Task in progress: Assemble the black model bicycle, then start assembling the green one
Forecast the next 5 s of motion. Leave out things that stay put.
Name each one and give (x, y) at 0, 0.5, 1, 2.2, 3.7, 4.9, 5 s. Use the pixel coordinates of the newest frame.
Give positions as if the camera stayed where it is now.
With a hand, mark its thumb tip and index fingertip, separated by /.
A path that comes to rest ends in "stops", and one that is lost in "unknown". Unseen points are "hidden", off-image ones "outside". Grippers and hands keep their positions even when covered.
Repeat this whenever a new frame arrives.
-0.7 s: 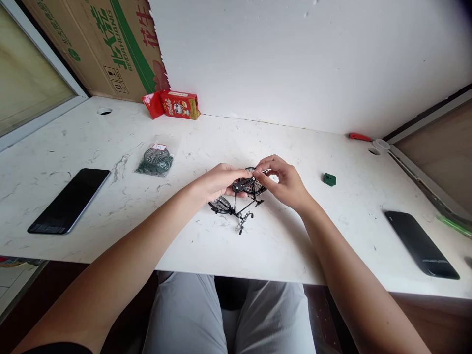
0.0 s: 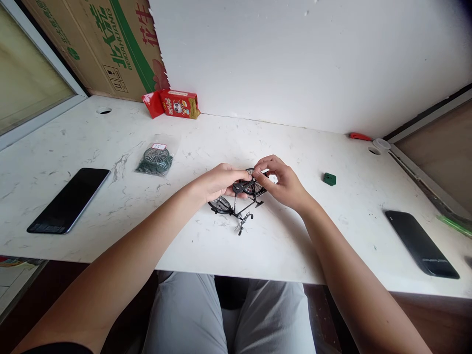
black model bicycle: (239, 199) (238, 198) (239, 196) (240, 196) (237, 197) (231, 185) (226, 177)
left hand: (256, 177)/(255, 181) (255, 177)/(254, 181) (254, 175)/(254, 179) (255, 173)/(254, 178) (255, 179)/(254, 181) (244, 165)/(243, 168) (236, 157)/(236, 159)
right hand: (254, 173)/(254, 175) (255, 173)/(254, 175) (257, 174)/(253, 173) (263, 171)/(257, 174) (256, 175)/(254, 177) (269, 163)/(264, 163) (265, 166)/(260, 166)

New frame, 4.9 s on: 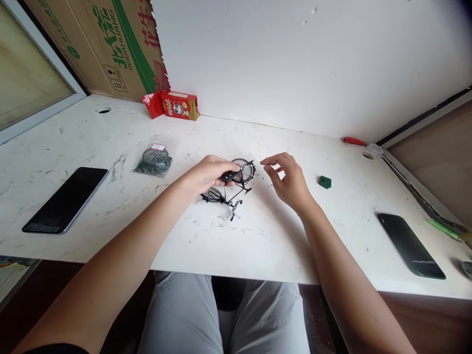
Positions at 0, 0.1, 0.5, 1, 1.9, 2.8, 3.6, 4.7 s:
black model bicycle: (229, 187) (224, 178) (212, 162) (216, 168) (237, 201) (235, 199) (236, 201) (237, 203)
left hand: (242, 167)/(241, 170) (235, 159)/(235, 161) (215, 143)/(212, 143) (223, 151)/(223, 152) (260, 180)/(257, 186) stops
right hand: (267, 166)/(262, 165) (263, 168)/(258, 168) (232, 192)/(228, 195) (236, 186)/(238, 192) (258, 178)/(255, 180) (258, 177)/(255, 180) (257, 178)/(253, 179) (256, 180)/(255, 183)

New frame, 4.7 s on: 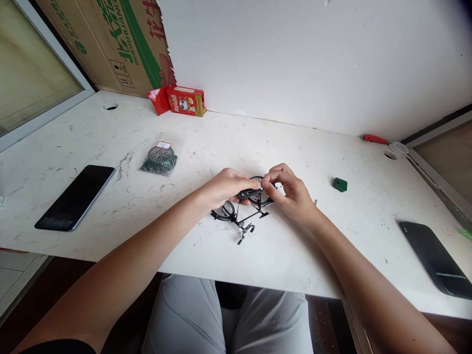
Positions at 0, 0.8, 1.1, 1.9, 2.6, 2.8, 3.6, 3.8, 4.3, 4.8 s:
right hand: (264, 183)/(262, 186) (263, 187)/(261, 185) (264, 188)/(261, 184) (262, 192)/(259, 190) (265, 188)/(265, 190) (264, 188)/(262, 190) (266, 189)/(262, 191) (266, 189)/(261, 190) (269, 191)/(260, 192) (271, 188)/(263, 191)

